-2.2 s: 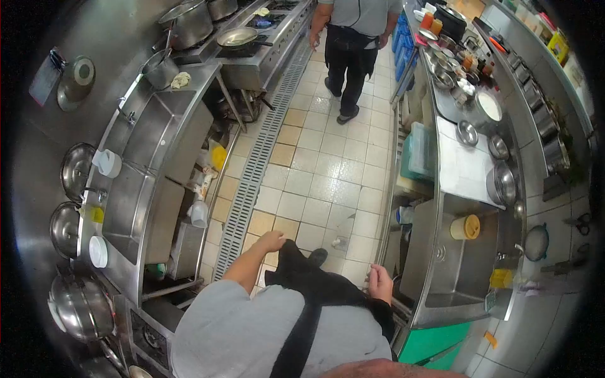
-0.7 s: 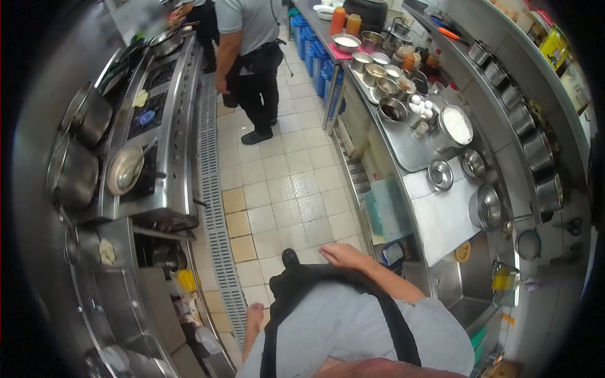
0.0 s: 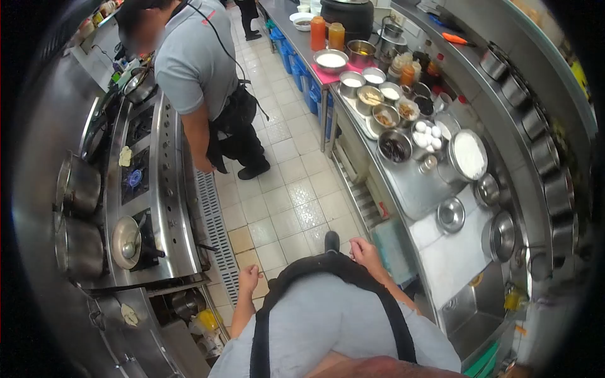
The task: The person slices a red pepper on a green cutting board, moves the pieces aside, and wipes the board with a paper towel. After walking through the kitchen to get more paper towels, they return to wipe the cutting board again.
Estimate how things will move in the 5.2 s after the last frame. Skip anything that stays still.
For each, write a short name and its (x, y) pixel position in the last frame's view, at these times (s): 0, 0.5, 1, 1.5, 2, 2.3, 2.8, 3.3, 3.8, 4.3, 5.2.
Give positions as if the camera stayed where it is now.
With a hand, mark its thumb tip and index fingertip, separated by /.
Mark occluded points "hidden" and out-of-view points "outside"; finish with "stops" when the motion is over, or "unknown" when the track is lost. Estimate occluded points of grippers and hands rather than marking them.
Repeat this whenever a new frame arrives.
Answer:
left hand: (257, 268)/(255, 267) (262, 267)/(261, 270) (254, 151)/(252, 153) (268, 89)/(267, 90) (243, 112)/(241, 116) (238, 106)/(237, 111) (221, 62)/(220, 66) (237, 46)/(236, 49) (257, 15)/(258, 15) outside (310, 1)/(311, 2)
right hand: (352, 244)/(350, 242) (325, 161)/(323, 161) (303, 97)/(303, 95) (300, 73)/(300, 72) (286, 42)/(285, 40) (270, 46)/(270, 46) (247, 27)/(247, 27) (264, 18)/(265, 18) (274, 9)/(275, 9) (281, 5)/(283, 6) (286, 10)/(288, 11)

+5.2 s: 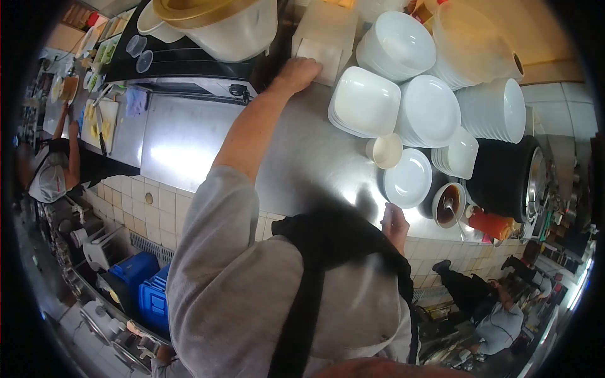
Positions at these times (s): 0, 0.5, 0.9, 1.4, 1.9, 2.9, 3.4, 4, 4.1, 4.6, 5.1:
stack of white paper towels: (314, 55) (309, 44) (331, 59) (397, 215) (447, 301) (484, 301) (484, 300) (497, 290) (500, 287) (505, 295) (507, 293)
left hand: (308, 72)/(312, 72) (311, 59)/(316, 52) (308, 66)/(313, 55) (381, 184)/(384, 180) (451, 295)/(451, 293) (488, 296)/(487, 295) (499, 299)/(501, 300) (507, 281)/(500, 278) (512, 275)/(506, 274) (527, 271)/(527, 269) (531, 261)/(532, 257)
right hand: (386, 210)/(386, 205) (385, 210)/(385, 206) (386, 211)/(385, 206) (394, 230)/(395, 224) (450, 279)/(448, 270) (486, 301)/(489, 295) (482, 303)/(483, 301) (496, 293)/(496, 292) (499, 290)/(500, 289) (505, 296)/(504, 297) (507, 295)/(506, 295)

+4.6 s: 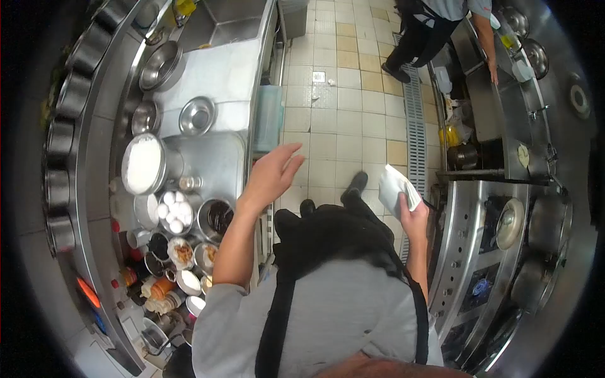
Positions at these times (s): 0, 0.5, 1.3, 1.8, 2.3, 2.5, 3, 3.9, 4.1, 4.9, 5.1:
stack of white paper towels: (397, 191) (407, 91) (359, 10) (350, 10) outside outside outside outside outside outside outside
left hand: (299, 159)/(297, 145) (285, 72)/(276, 68) (268, 42)/(256, 31) (266, 41)/(256, 31) (271, 8)/(266, 5) outside outside outside outside outside outside
right hand: (401, 194)/(405, 188) (415, 84)/(415, 82) outside outside outside outside outside outside outside outside outside

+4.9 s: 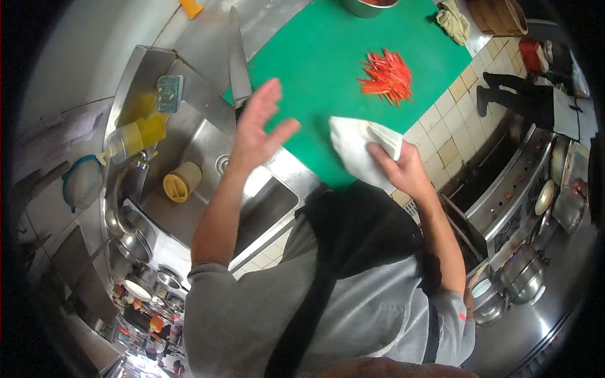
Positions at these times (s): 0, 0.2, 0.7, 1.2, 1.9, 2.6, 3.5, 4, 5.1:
stack of white paper towels: (364, 148) (338, 130) (295, 71) stops
gray trash bin with plastic liner: (363, 112) (363, 112) (363, 112) (363, 112) (373, 124) (379, 128) (394, 142) stops
left hand: (296, 123)/(277, 82) (324, 131)/(321, 99) (283, 61)/(275, 44) (399, 141)/(406, 131) (390, 150)/(398, 132) (390, 154)/(397, 132) (357, 107)/(355, 99) (309, 84)/(305, 78) (251, 53)/(265, 35)
right hand: (370, 148)/(370, 134) (348, 123)/(344, 114) (388, 123)/(386, 114) (412, 160)/(413, 155) (405, 116)/(410, 112) (405, 124)/(410, 118) (421, 189)/(421, 189) (412, 194)/(414, 194) (409, 201)/(411, 200)

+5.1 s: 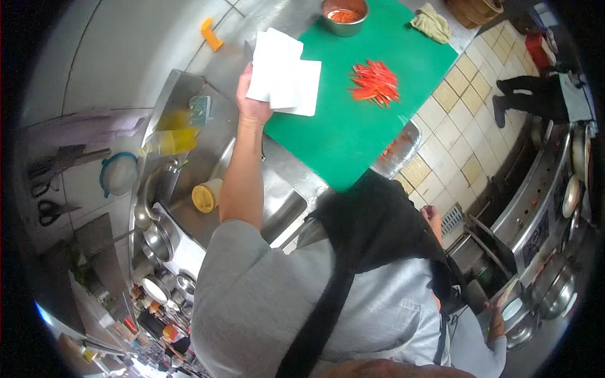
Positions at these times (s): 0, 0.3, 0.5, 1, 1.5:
white paper towel sheet: (274, 66) (373, 72) (379, 69) (381, 79) (382, 84)
pile of red pepper strips: (375, 83) (375, 83) (375, 83) (375, 83) (401, 74)
left hand: (252, 71)/(262, 58) (362, 72)/(363, 73) (392, 91)/(395, 74) (398, 89)/(400, 71) (395, 81)/(397, 66)
right hand: (422, 209)/(424, 209) (421, 214)/(423, 214) (419, 219)/(421, 220) (417, 218)/(420, 218) (414, 220)/(417, 220)

